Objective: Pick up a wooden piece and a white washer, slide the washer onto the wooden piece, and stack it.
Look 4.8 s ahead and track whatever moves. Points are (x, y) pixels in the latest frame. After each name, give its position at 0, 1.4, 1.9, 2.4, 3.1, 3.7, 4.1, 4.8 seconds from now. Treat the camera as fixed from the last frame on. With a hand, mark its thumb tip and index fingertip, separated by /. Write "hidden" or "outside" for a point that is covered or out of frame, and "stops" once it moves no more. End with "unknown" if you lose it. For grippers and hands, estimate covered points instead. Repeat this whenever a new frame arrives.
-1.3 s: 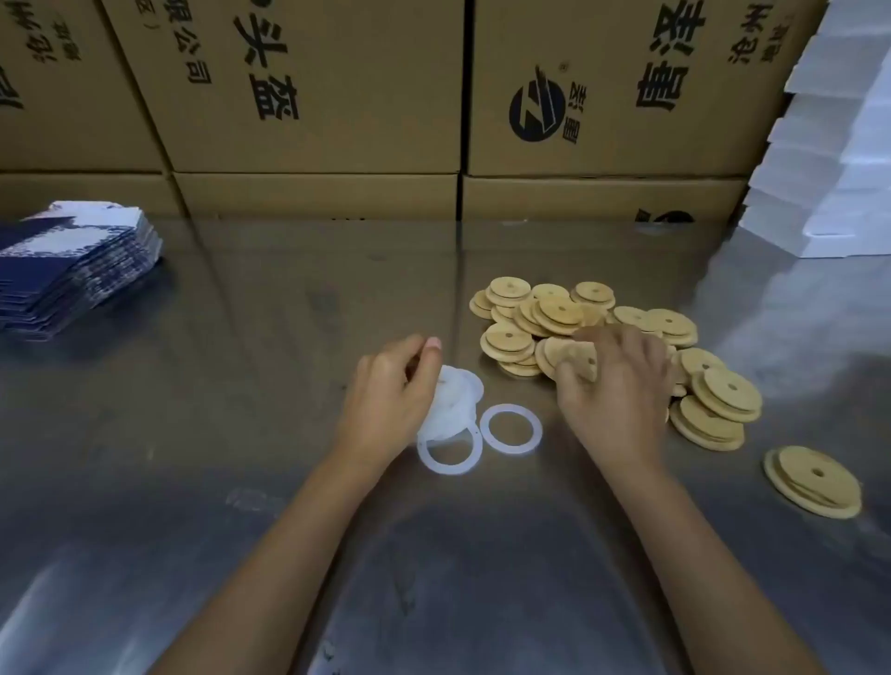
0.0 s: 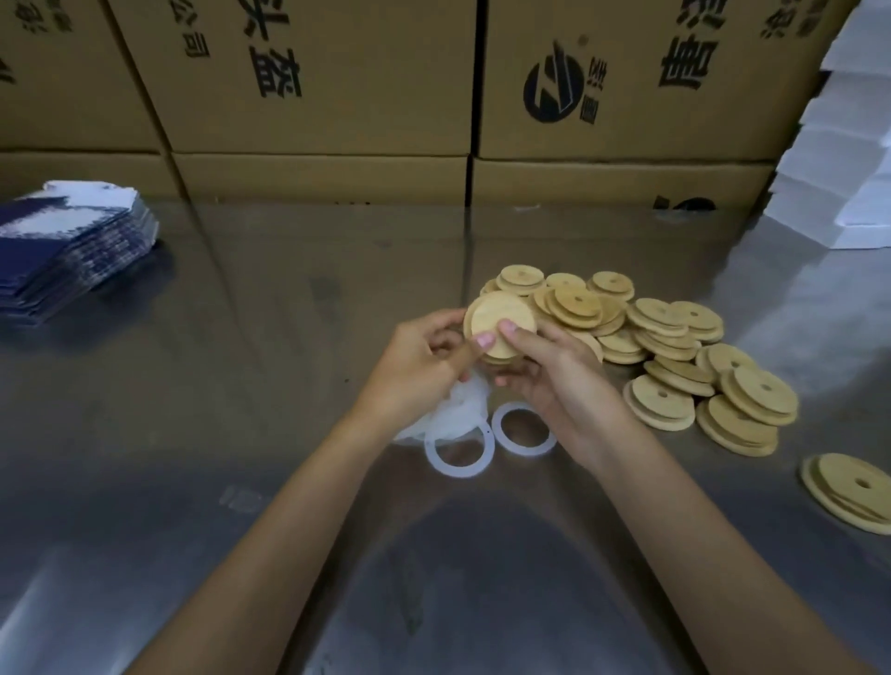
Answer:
round wooden disc with hole: (500, 324) (501, 365) (506, 360) (517, 345) (519, 362) (521, 346) (514, 358) (522, 354)
white ring washer: (525, 429) (504, 360) (507, 361) (517, 342) (520, 363) (520, 348) (513, 359) (518, 357)
left hand: (492, 333)/(489, 316) (476, 331)/(484, 330) (475, 335)/(491, 329) (481, 338)/(496, 313) (498, 345)/(490, 347) (496, 344)/(487, 344) stops
right hand: (503, 328)/(490, 320) (510, 333)/(484, 345) (514, 338)/(491, 341) (533, 324)/(502, 321) (517, 346)/(510, 338) (532, 334)/(519, 322) (502, 355)/(493, 343) (513, 354)/(503, 338)

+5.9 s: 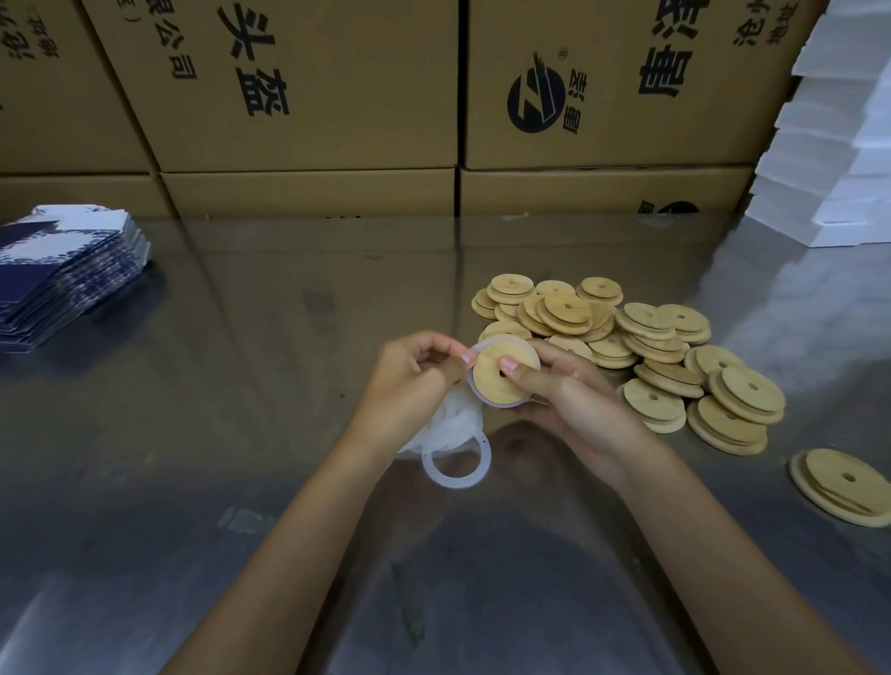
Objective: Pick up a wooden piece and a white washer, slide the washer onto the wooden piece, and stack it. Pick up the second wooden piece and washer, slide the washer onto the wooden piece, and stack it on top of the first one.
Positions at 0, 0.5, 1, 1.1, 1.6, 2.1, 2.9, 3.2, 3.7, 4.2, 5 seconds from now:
round wooden disc with hole: (505, 370) (507, 367) (444, 337) (390, 333) (363, 351) (321, 337) (305, 337) stops
white ring washer: (503, 372) (505, 368) (444, 338) (392, 334) (365, 353) (321, 336) (305, 337) stops
round wooden disc with hole: (565, 312) (565, 312) (565, 312) (565, 312) (565, 312) (565, 312) (563, 316) (558, 338) (486, 345) (530, 340) (524, 350)
white ring washer: (457, 458) (457, 458) (457, 458) (457, 458) (457, 458) (457, 458) (457, 458) (457, 458) (457, 458) (457, 458) (483, 443)
left hand: (469, 354)/(472, 360) (464, 349)/(467, 349) (472, 355)/(440, 309) (422, 345)/(384, 315) (373, 360)/(366, 355) (354, 357)/(346, 349) (437, 370)/(443, 342) (448, 371)/(458, 347) (471, 341)/(461, 313) (452, 357)/(460, 350) (495, 415)/(498, 408)
right hand: (504, 365)/(487, 356) (507, 357)/(487, 351) (509, 339)/(477, 345) (519, 336)/(490, 343) (528, 335)/(499, 348) (538, 341)/(517, 353) (542, 358)/(562, 322) (543, 350)/(560, 347) (477, 369)/(505, 333) (524, 342)/(518, 329) (528, 353)/(519, 338)

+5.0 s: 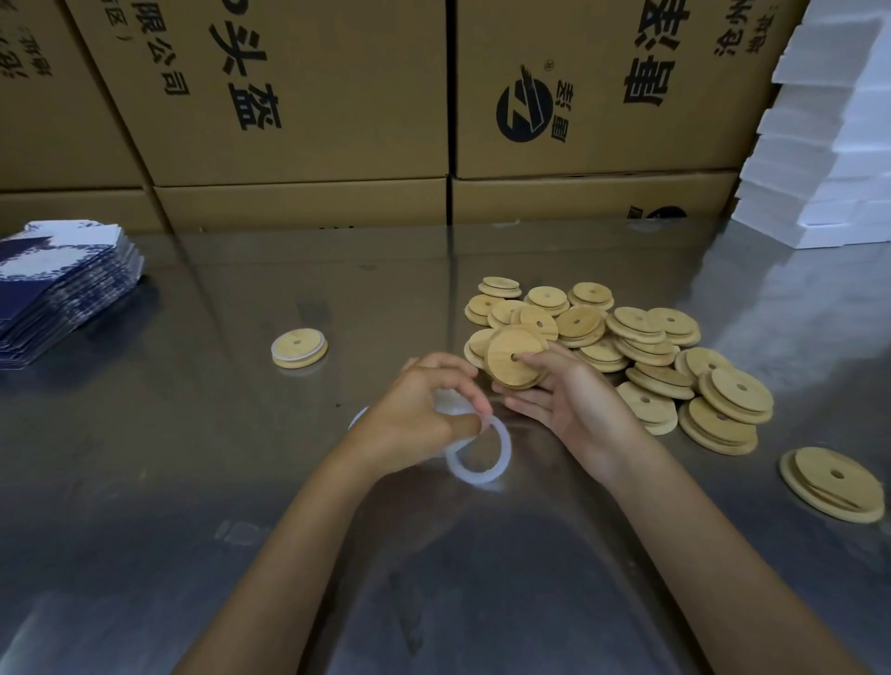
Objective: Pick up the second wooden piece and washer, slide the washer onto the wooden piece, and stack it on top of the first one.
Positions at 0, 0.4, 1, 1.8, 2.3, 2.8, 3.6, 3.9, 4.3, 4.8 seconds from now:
round wooden disc with hole: (517, 356) (490, 373) (484, 387) (493, 375) (495, 358) (503, 384) (510, 361) (503, 372) (502, 374) (513, 371)
white ring washer: (477, 450) (480, 377) (482, 389) (491, 377) (495, 360) (502, 384) (508, 363) (502, 374) (499, 375) (511, 373)
left hand: (489, 421)/(492, 415) (469, 359)/(469, 356) (475, 366)/(475, 359) (463, 359)/(473, 349) (470, 363)/(463, 364) (479, 365)/(481, 366) (478, 362)/(477, 365) (467, 365)/(468, 366) (464, 361)/(470, 367) (476, 366)/(480, 373)
right hand: (520, 359)/(512, 345) (514, 359)/(486, 368) (477, 382)/(467, 372) (503, 355)/(479, 355) (511, 347)/(487, 343) (489, 371)/(484, 359) (515, 348)/(506, 335) (496, 365)/(497, 353) (496, 368)/(483, 358) (512, 356)/(491, 349)

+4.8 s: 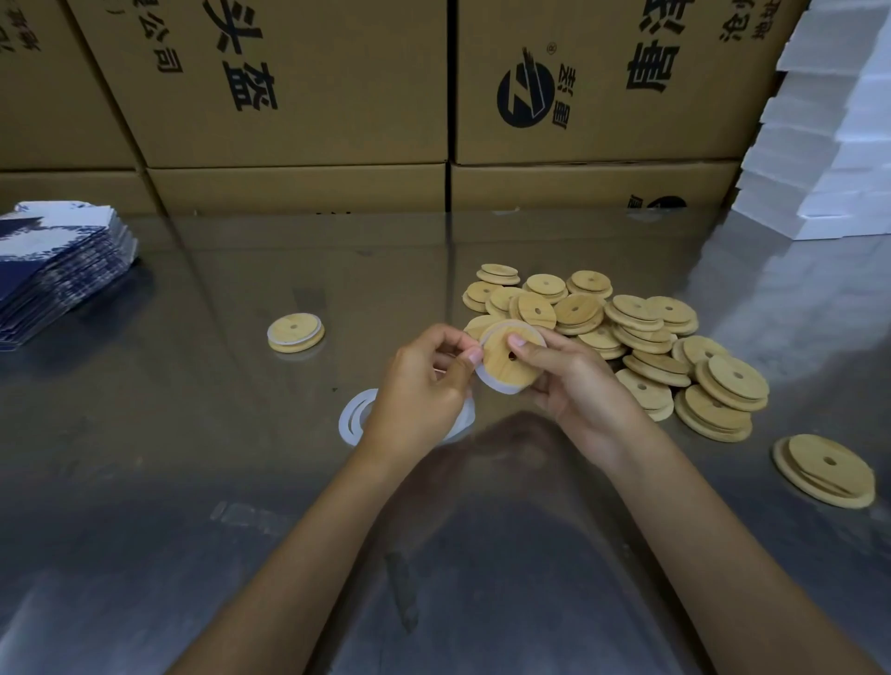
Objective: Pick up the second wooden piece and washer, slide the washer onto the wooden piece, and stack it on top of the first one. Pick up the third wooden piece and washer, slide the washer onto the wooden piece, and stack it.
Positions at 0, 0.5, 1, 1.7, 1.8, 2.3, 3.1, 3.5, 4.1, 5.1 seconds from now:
round wooden disc with hole: (511, 355) (502, 348) (505, 347) (517, 347) (520, 348) (509, 350) (513, 341) (512, 340) (497, 354) (292, 325)
white ring washer: (508, 358) (500, 348) (500, 348) (512, 350) (514, 351) (507, 350) (511, 341) (511, 340) (495, 354) (293, 325)
left hand: (473, 350)/(478, 357) (468, 361)/(473, 362) (463, 349)/(466, 354) (469, 357)/(469, 366) (476, 363)/(476, 372) (475, 353)/(477, 358) (492, 359)/(490, 372) (483, 351)/(485, 361) (459, 335)/(454, 341) (288, 348)/(277, 340)

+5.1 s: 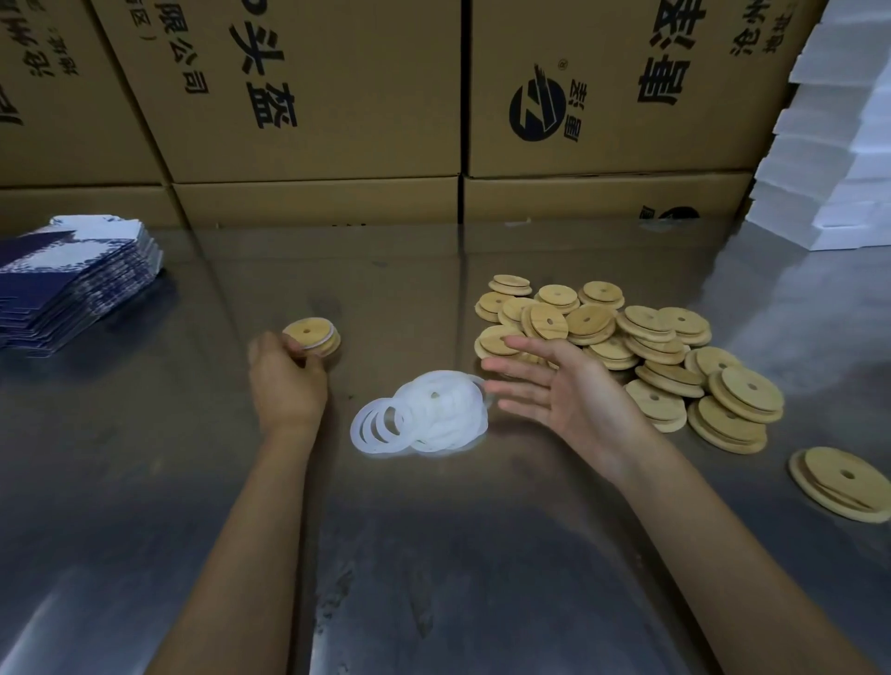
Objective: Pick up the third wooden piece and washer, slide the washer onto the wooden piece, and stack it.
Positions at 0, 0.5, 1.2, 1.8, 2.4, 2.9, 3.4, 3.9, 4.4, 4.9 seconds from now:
round wooden disc with hole: hidden (561, 364) (536, 365) (526, 357) (542, 357) (541, 358) (536, 358) (489, 381) (496, 382) (501, 369)
white ring washer: hidden hidden hidden hidden hidden (450, 371) (442, 313) (491, 376) (497, 375) (501, 362)
left hand: (306, 356)/(295, 349) (335, 355)/(328, 318) (447, 352)/(454, 333) (458, 359)/(477, 339) (434, 387)/(449, 382) (430, 358)/(439, 344) (422, 310)/(431, 305) (476, 347)/(480, 345) (474, 349)/(481, 350) (472, 345)/(467, 351)
right hand: (534, 343)/(503, 340) (567, 366)/(557, 339) (526, 374)/(537, 338) (521, 359)/(522, 344) (539, 354)/(537, 347) (538, 355)/(537, 346) (538, 354)/(530, 342) (515, 345)/(478, 359) (502, 369)/(485, 357) (514, 357)/(489, 349)

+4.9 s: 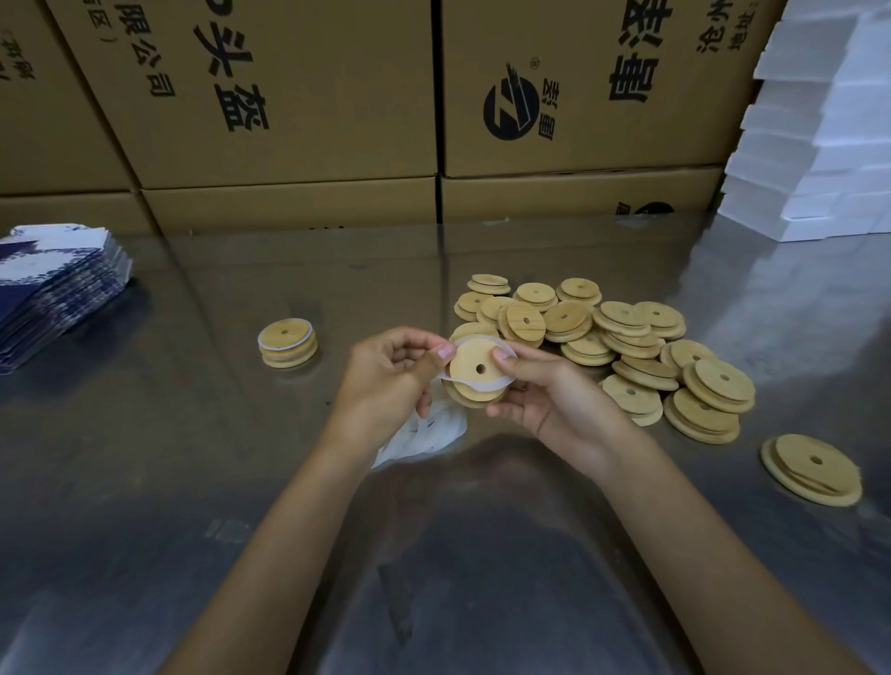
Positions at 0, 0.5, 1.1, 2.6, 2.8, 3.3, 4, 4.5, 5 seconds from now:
round wooden disc with hole: (477, 370) (477, 360) (477, 370) (476, 367) (486, 363) (489, 356) (487, 362) (454, 350) (278, 320)
white ring washer: (477, 363) (477, 360) (475, 375) (472, 369) (484, 366) (486, 358) (484, 364) (452, 352) (278, 323)
left hand: (448, 347)/(443, 353) (452, 354)/(450, 354) (445, 358)/(448, 358) (431, 357)/(435, 362) (446, 362)/(449, 364) (454, 372)/(457, 378) (449, 359)/(455, 364) (469, 377)/(437, 325) (295, 331)/(244, 312)
right hand: (490, 357)/(465, 350) (489, 354)/(472, 343) (480, 367)/(473, 349) (480, 371)/(475, 349) (493, 365)/(484, 344) (497, 356)/(491, 338) (495, 360)/(484, 344) (481, 367)/(461, 341) (503, 352)/(490, 336)

